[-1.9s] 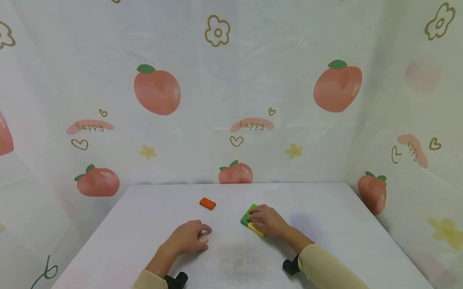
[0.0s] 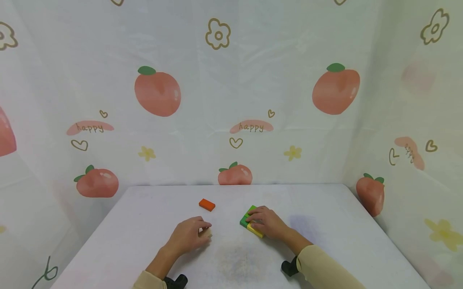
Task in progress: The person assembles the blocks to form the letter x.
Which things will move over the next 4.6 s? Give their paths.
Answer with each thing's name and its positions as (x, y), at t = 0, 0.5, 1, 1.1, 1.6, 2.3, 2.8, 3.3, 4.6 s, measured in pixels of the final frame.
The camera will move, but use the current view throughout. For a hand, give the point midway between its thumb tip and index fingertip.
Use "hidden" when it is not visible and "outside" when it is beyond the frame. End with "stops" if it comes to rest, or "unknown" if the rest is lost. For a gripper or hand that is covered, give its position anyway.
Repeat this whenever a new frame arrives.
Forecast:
natural wood rectangular block: (205, 234) (208, 232) (211, 231) (212, 230) (215, 228) (220, 227) (224, 228) (228, 230) (237, 229)
left hand: (207, 235) (210, 233) (213, 232) (214, 232) (217, 228) (221, 227) (225, 228) (229, 230) (238, 230)

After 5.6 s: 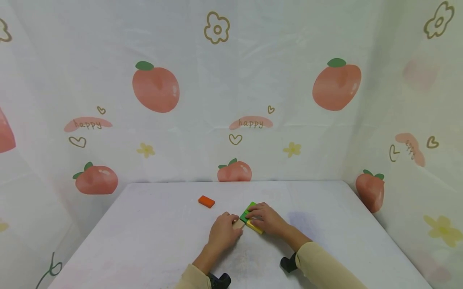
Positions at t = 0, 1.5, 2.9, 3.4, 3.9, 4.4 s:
left hand: (238, 226) (239, 227) (223, 212) (216, 207) (212, 206) (211, 207)
right hand: (247, 222) (245, 222) (241, 231) stops

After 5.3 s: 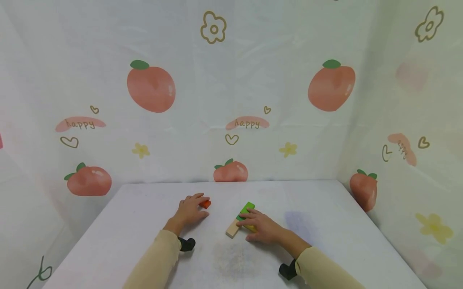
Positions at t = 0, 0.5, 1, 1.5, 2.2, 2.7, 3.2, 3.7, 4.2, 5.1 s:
orange rectangular block: (205, 203) (205, 204) (205, 204) (205, 205) (208, 206) (214, 209) (219, 211) (224, 213) (227, 214) (230, 214)
left hand: (206, 207) (206, 207) (206, 207) (205, 209) (208, 208) (215, 212) (220, 214) (225, 215) (228, 217) (229, 218)

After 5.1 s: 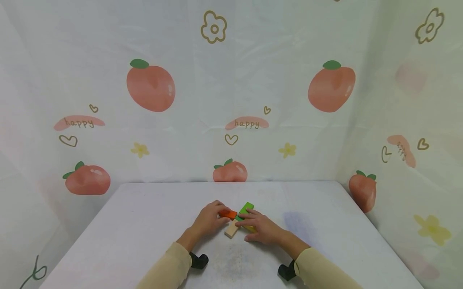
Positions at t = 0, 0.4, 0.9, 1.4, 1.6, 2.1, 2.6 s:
right hand: (238, 234) (239, 234) (238, 234) (237, 234) (237, 233) (242, 222) (243, 224)

